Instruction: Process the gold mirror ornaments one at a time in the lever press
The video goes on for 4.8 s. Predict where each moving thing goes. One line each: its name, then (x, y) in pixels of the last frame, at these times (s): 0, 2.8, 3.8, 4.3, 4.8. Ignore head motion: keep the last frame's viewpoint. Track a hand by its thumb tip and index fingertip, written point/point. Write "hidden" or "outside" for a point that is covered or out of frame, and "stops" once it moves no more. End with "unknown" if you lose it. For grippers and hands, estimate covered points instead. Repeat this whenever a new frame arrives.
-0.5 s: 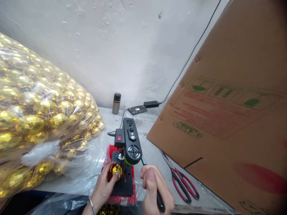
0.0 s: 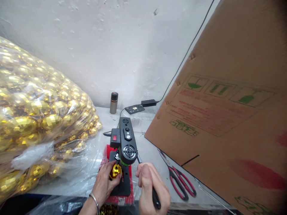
gold mirror ball ornament: hidden hidden hidden (85, 150) (101, 178)
black-handled press lever: (151, 188) (140, 190) hidden hidden (147, 189)
left hand: (118, 172)/(117, 162) (124, 175)/(120, 168) (91, 177)/(97, 169) (90, 153)/(88, 151) (95, 172)/(102, 166)
right hand: (145, 168)/(137, 186) (143, 189)/(130, 197) unknown

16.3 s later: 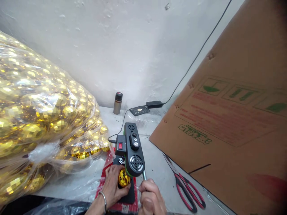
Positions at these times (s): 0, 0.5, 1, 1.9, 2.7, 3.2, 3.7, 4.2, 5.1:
gold mirror ball ornament: hidden hidden hidden hidden hidden (112, 173) (120, 174) (123, 175) (124, 177)
black-handled press lever: (148, 195) (147, 196) (147, 196) (160, 198) (154, 204) (159, 199) (157, 204) (157, 208) (149, 200)
left hand: (127, 184)/(126, 172) (125, 185)/(125, 172) (125, 184)/(125, 172) (124, 184)/(122, 169) (114, 151)/(112, 148) (111, 173)/(110, 162) (121, 179)/(116, 165) (125, 183)/(123, 167) (125, 184)/(123, 168)
right hand: (149, 195)/(140, 207) (148, 194)/(139, 206) (150, 198)/(139, 208) (153, 179)/(144, 196) (151, 185)/(142, 202) (154, 179)/(144, 199) (153, 182)/(143, 197) (151, 184)/(142, 198) (148, 197)/(138, 205)

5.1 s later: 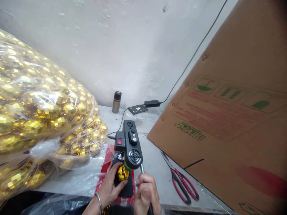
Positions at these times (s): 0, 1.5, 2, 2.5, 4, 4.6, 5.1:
black-handled press lever: (147, 191) (144, 190) (156, 192) (149, 194) (156, 194) (149, 193) (146, 190)
left hand: (124, 180)/(122, 165) (125, 180)/(123, 165) (124, 179)/(121, 164) (95, 154)/(99, 149) (122, 177)/(118, 162) (124, 179)/(123, 168) (124, 179)/(124, 168)
right hand: (146, 188)/(137, 196) (145, 189)/(134, 195) (150, 173)/(142, 187) (148, 178)/(138, 192) (148, 173)/(141, 185) (149, 183)/(138, 197) (147, 186)/(137, 196)

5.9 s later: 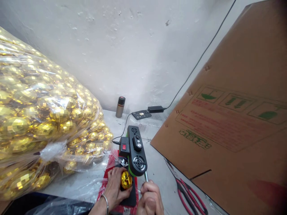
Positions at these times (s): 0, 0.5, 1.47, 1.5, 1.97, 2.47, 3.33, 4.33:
gold mirror ball ornament: hidden hidden hidden hidden (98, 162) (117, 177) (125, 181) (125, 181)
black-handled press lever: (150, 198) (147, 197) (153, 199) (154, 199) (162, 199) (160, 197) hidden (150, 199)
left hand: (127, 188)/(127, 173) (127, 188)/(128, 172) (100, 153)/(102, 149) (101, 152)/(103, 148) (103, 161)/(101, 156) (121, 178)/(116, 168) (127, 187)/(127, 174) (128, 187)/(127, 175)
right hand: (151, 196)/(140, 206) (148, 197)/(136, 202) (154, 184)/(142, 201) (154, 185)/(142, 202) (159, 175)/(150, 197) (158, 177)/(148, 195) unknown

